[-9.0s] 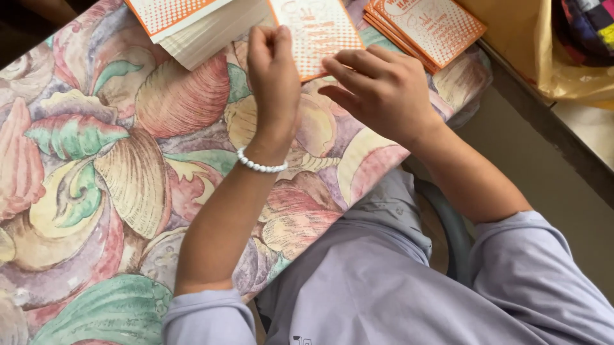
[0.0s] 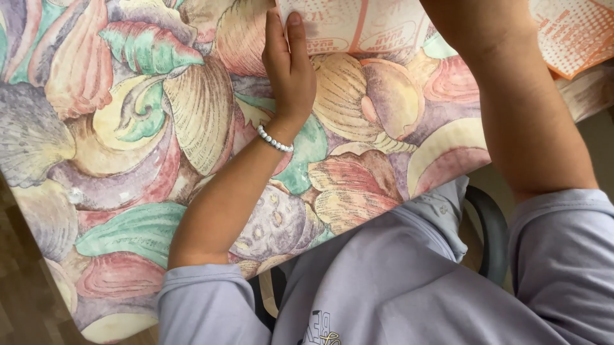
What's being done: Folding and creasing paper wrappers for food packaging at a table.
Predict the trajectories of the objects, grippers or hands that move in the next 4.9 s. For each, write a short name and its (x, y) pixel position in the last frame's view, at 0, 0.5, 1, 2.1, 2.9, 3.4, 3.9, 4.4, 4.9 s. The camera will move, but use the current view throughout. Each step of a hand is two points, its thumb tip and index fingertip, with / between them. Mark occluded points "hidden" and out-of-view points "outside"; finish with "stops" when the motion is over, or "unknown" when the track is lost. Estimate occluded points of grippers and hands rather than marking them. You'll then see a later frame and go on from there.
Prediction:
unfolded two-panel waffle wrapper sheet: (355, 17) (389, 125) (380, 133) (374, 128) (375, 132) stops
left hand: (294, 21)/outside (320, 116)/(290, 80) (315, 94)/(313, 80) (300, 83)/(306, 86) (303, 99)/(294, 119) (301, 95)/(296, 113) (297, 101)/(290, 126) (297, 90)/(291, 117) (299, 90)/(296, 111)

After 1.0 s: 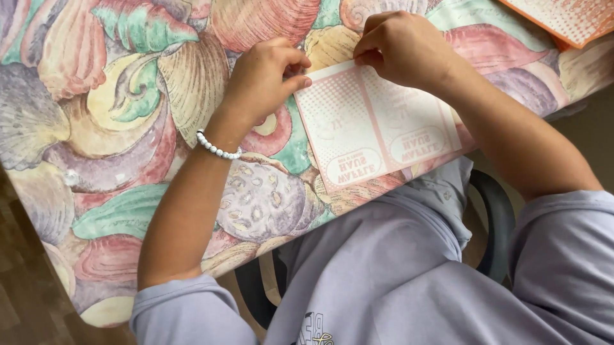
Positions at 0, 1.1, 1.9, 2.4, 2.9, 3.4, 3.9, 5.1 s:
left hand: (309, 83)/(307, 69) (294, 72)/(300, 75) (296, 88)/(288, 109) (294, 84)/(290, 102) (290, 90)/(284, 116) (290, 79)/(284, 106) (292, 78)/(290, 100) (319, 106)/(327, 74)
right hand: (362, 52)/(358, 57) (368, 58)/(346, 50) (357, 75)/(352, 66) (364, 70)/(338, 67) (365, 72)/(339, 71) (365, 72)/(325, 73) (364, 69)/(322, 75) (359, 77)/(335, 73)

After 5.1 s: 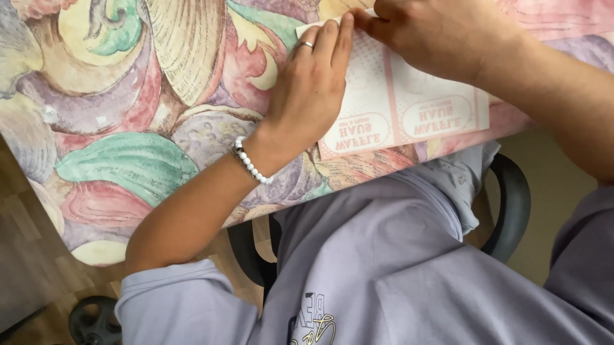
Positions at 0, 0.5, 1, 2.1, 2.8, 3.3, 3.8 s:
left hand: (332, 57)/(347, 14) (334, 62)/(347, 17) (334, 35)/(367, 13) (346, 46)/(373, 16) (342, 56)/(384, 13) (352, 49)/(390, 8) (356, 50)/(393, 2)
right hand: (388, 23)/(359, 15) (424, 22)/(410, 8) (448, 11)/(413, 1) (447, 9)/(412, 10) (448, 17)/(458, 10) (476, 10)/(479, 16) unknown

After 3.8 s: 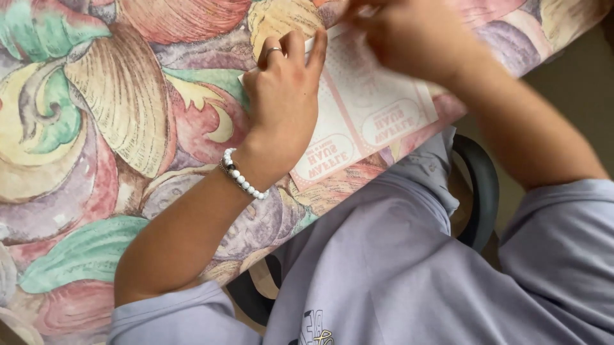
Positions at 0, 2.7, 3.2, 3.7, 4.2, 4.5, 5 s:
unfolded two-panel waffle wrapper sheet: (341, 103) (392, 29) (379, 25) (335, 84) (341, 82) stops
left hand: (297, 82)/(318, 33) (331, 31)/(327, 40) (324, 33)/(329, 29) (267, 80)/(242, 39) (277, 76)/(254, 25) (280, 77)/(252, 24) (281, 77)/(253, 20)

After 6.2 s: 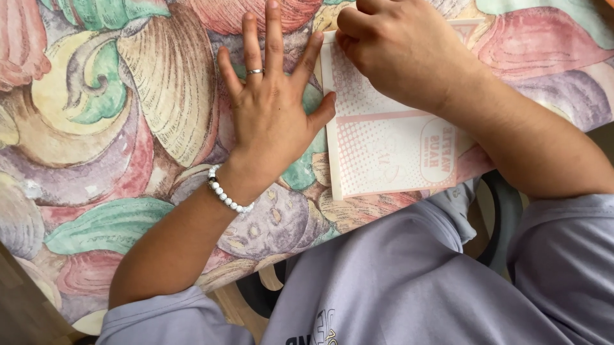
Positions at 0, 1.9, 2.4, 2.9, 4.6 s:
left hand: (338, 95)/(324, 25) (325, 69)/(347, 21) (328, 77)/(347, 26) (326, 77)/(348, 28) (328, 71)/(365, 24)

